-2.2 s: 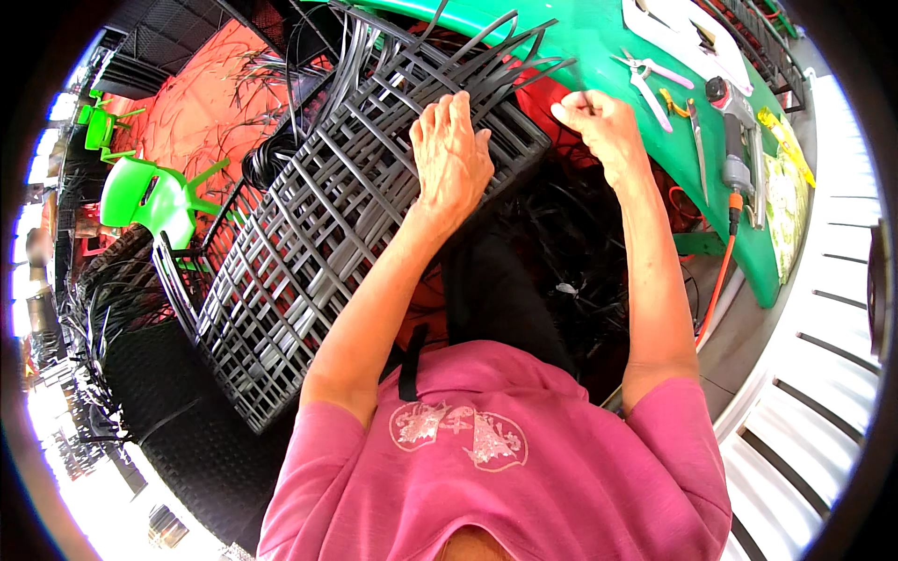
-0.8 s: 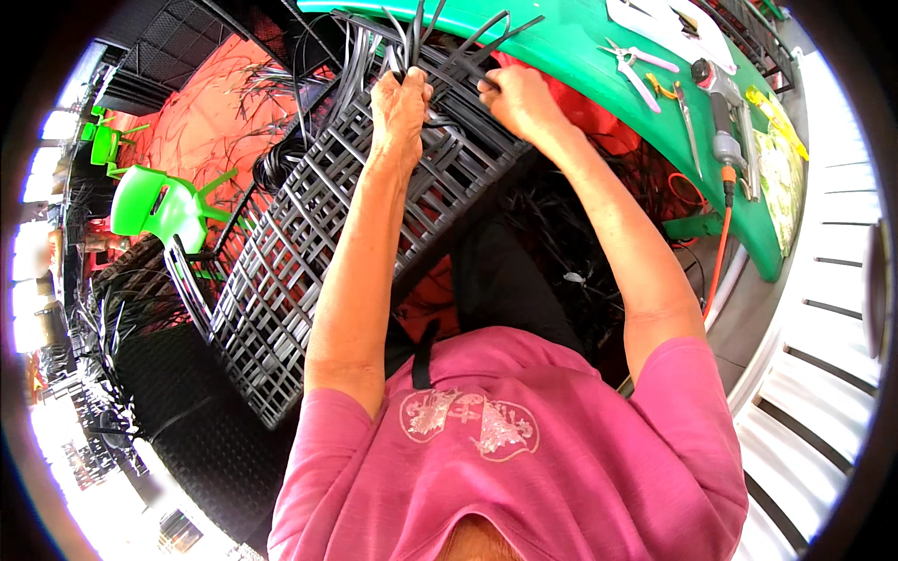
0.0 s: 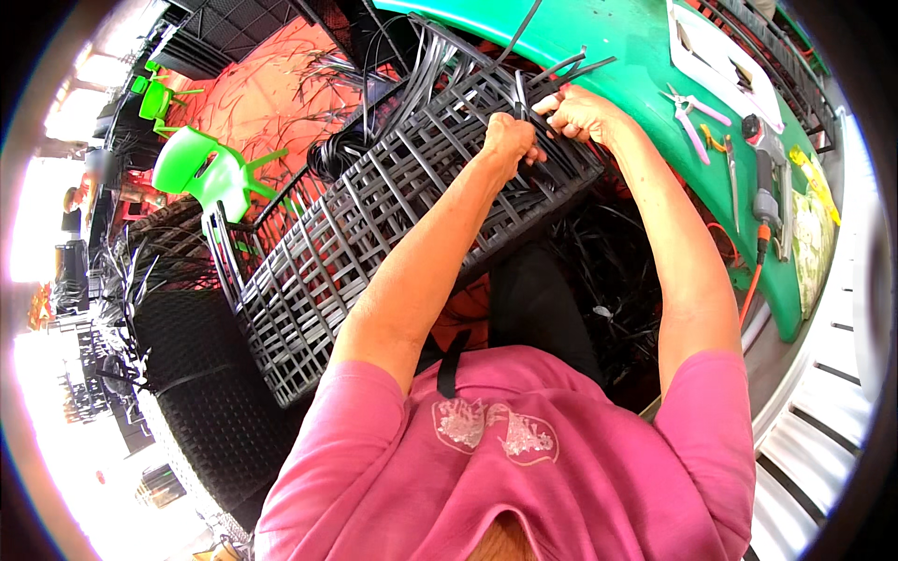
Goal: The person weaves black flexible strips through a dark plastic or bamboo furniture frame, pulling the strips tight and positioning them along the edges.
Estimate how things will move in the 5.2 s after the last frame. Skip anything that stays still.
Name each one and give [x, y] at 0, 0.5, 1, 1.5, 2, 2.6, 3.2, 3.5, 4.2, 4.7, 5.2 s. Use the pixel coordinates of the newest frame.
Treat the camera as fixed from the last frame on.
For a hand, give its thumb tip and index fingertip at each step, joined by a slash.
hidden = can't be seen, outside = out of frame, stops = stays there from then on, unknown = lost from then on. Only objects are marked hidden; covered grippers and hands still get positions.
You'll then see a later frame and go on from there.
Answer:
black flexible weaving strips: [525, 112] [518, 116] [507, 116] [523, 124] [540, 130] [541, 126] [590, 135] [601, 172] [571, 185] [566, 218] [557, 218]
left hand: [535, 132]/[537, 139] [497, 103]/[532, 125] [509, 128]/[518, 134] [529, 132]/[534, 140] [553, 142]/[546, 155] [549, 140]/[550, 136] [532, 171]/[537, 158] [560, 157]/[559, 153] [573, 186]/[573, 190] [584, 231]/[585, 239] [580, 238]/[585, 249]
right hand: [555, 125]/[536, 117] [546, 129]/[535, 121] [543, 128]/[530, 118] [546, 128]/[529, 116] [547, 134]/[549, 123] [543, 122]/[548, 118] [617, 112]/[626, 114] [631, 138]/[609, 158] [574, 180]/[578, 198] [569, 202]/[570, 203] [568, 228]/[566, 225]

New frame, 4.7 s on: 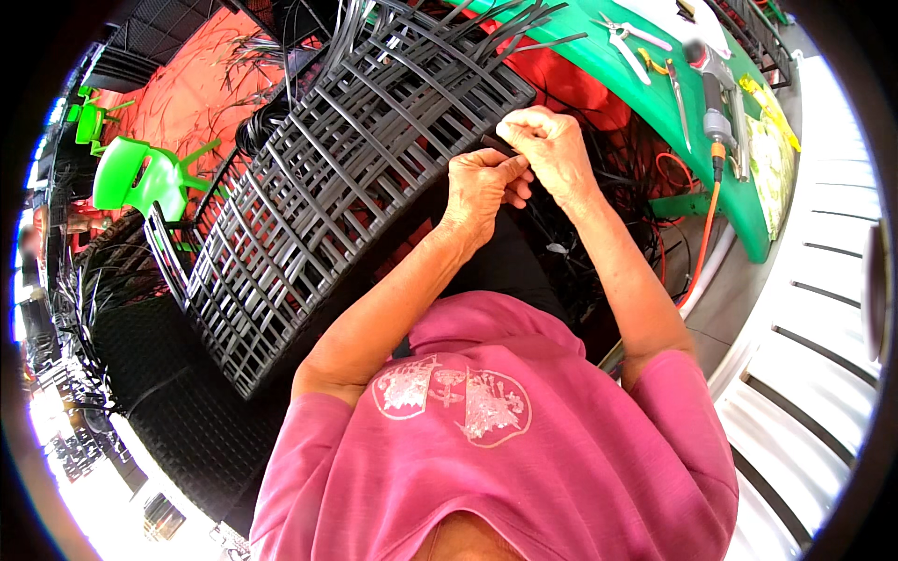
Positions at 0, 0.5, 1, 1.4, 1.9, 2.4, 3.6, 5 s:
black flexible weaving strips: [502, 146] [493, 149] [516, 81] [494, 79] [477, 62] [474, 107] [459, 103] [409, 170]
left hand: [524, 158]/[526, 166] [521, 166]/[528, 177] [485, 107]/[485, 92] [486, 89]/[481, 84] [467, 63]/[461, 70] [447, 127]/[444, 119] [455, 111]/[445, 98] [398, 178]/[396, 177]
right hand: [503, 129]/[505, 131] [506, 157]/[504, 155] [532, 87]/[537, 90] [515, 83]/[508, 84] [494, 69]/[485, 53] [494, 100]/[495, 101] [474, 102]/[472, 96] [430, 158]/[410, 149]

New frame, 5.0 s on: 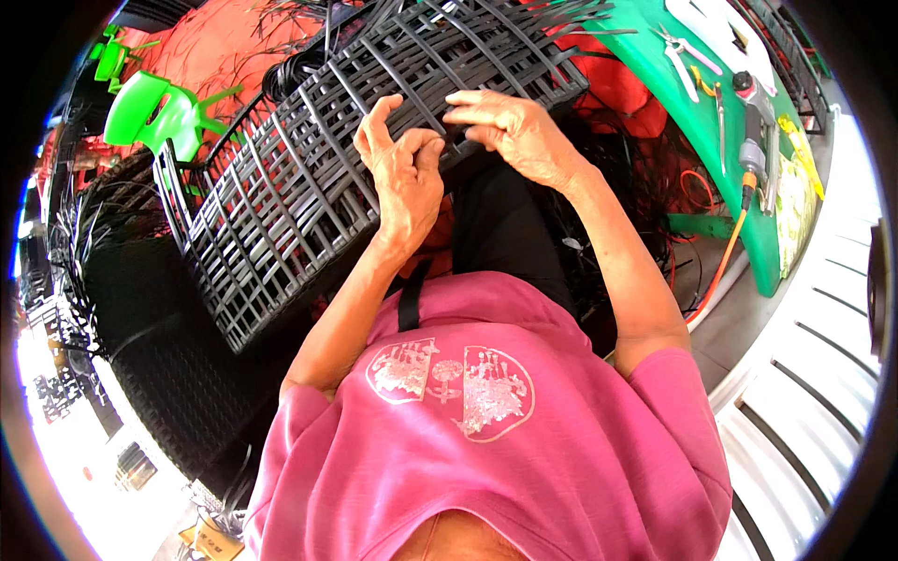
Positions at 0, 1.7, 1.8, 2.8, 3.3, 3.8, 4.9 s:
black flexible weaving strips: [449, 136] [423, 149] [422, 149] [381, 154] [382, 180] [348, 228] [352, 204]
left hand: [436, 142]/[434, 141] [397, 176]/[393, 154] [399, 174]/[394, 153] [356, 202]/[354, 187] [377, 196]/[371, 178] [342, 238]/[336, 232] [346, 218]/[338, 202]
right hand: [473, 128]/[454, 115] [440, 149]/[446, 151] [439, 151]/[446, 154] [399, 170]/[403, 156] [390, 182]/[389, 172] [364, 225]/[347, 213] [361, 206]/[361, 201]

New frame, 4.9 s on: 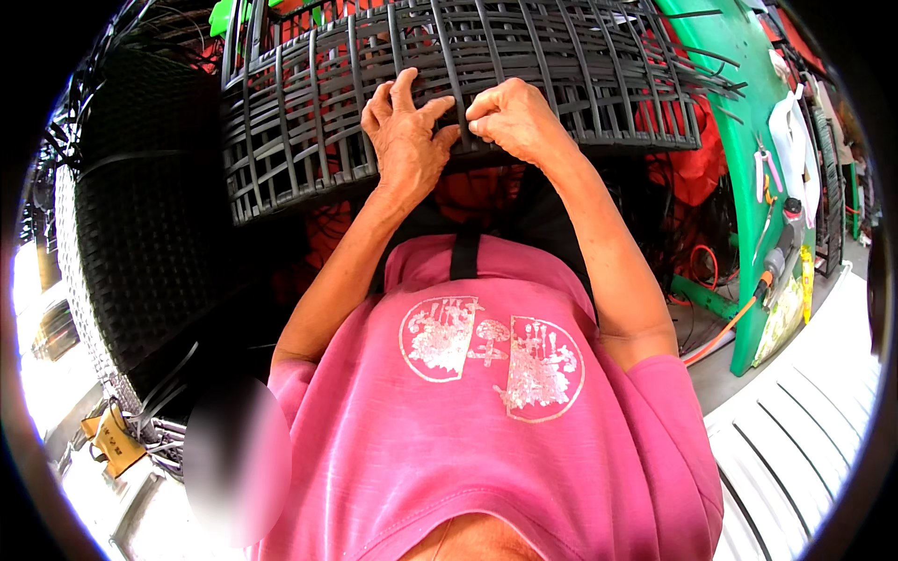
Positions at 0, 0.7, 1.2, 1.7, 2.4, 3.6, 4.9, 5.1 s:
black flexible weaving strips: [464, 121] [425, 121] [433, 128] [391, 148] [389, 137] [332, 171] [296, 164] [306, 162]
left hand: [448, 131]/[449, 111] [393, 147]/[397, 135] [399, 142]/[401, 117] [381, 159]/[386, 144] [365, 151]/[367, 129] [315, 185]/[316, 172] [281, 200]/[281, 181] [294, 182]/[293, 167]
right hand: [479, 127]/[475, 123] [446, 133]/[451, 134] [447, 130]/[451, 131] [419, 139]/[409, 123] [403, 143]/[407, 141] [352, 165]/[354, 163] [314, 164]/[316, 157] [318, 158]/[322, 153]

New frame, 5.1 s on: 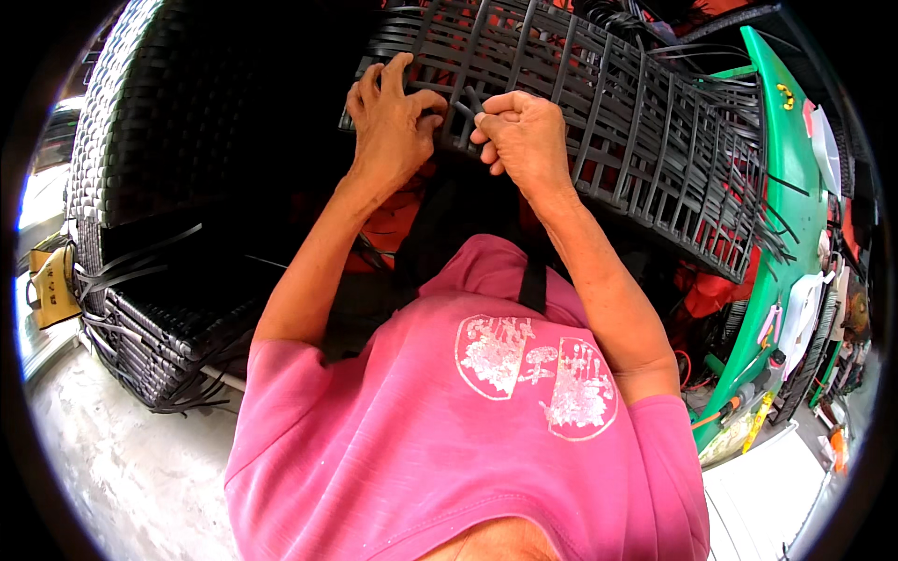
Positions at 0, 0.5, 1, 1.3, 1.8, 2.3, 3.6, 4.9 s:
black flexible weaving strips: [464, 109] [473, 111] [441, 111] [434, 119] [402, 121] [414, 104] [399, 105] [366, 114]
left hand: [426, 117]/[437, 103] [441, 112]/[440, 91] [433, 113]/[436, 101] [410, 123]/[416, 115] [377, 126]/[383, 110] [394, 107]/[401, 86] [392, 108]/[391, 100] [345, 120]/[350, 107]
right hand: [483, 116]/[482, 112] [478, 120]/[479, 108] [458, 120]/[456, 118] [474, 111]/[473, 101] [417, 123]/[414, 126] [425, 97]/[421, 112] [415, 110]/[420, 117] [403, 97]/[397, 84]

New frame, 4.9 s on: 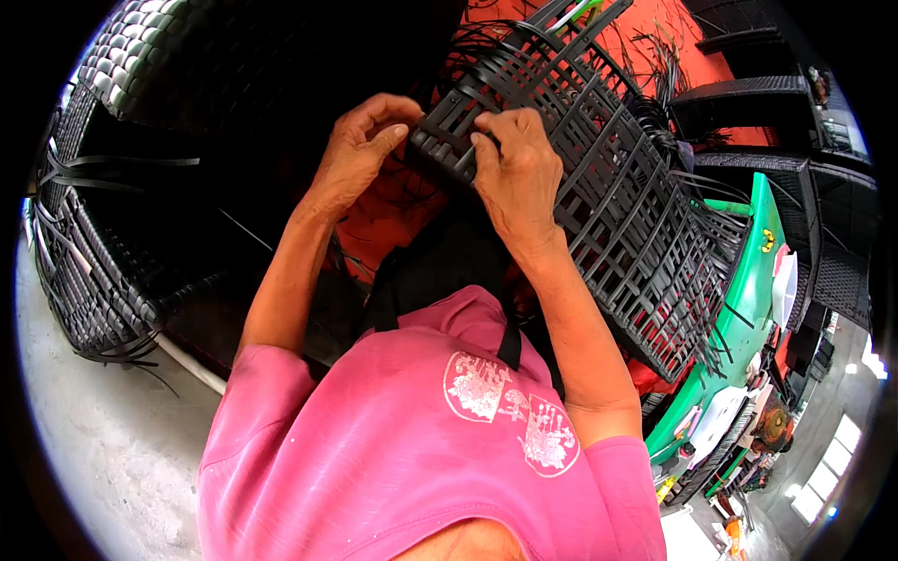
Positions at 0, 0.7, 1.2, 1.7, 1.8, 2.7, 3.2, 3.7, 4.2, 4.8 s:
black flexible weaving strips: [438, 133] [443, 131] [442, 130] [421, 116] [424, 116] [410, 134] [407, 121] [363, 75] [369, 75] [394, 66]
left hand: [414, 128]/[421, 116] [426, 138]/[435, 113] [426, 121]/[424, 124] [393, 99]/[402, 102] [393, 99]/[402, 104] [368, 115]/[379, 118] [424, 129]/[425, 112] [301, 35]/[310, 34] [396, 83]/[403, 76] [408, 75]/[406, 71]
right hand: [482, 137]/[483, 122] [507, 105]/[507, 98] [501, 135]/[497, 126] [495, 132]/[489, 116] [497, 142]/[487, 125] [493, 115]/[500, 100] [504, 118]/[509, 103] [572, 224]/[604, 189] [554, 206]/[589, 173] unknown

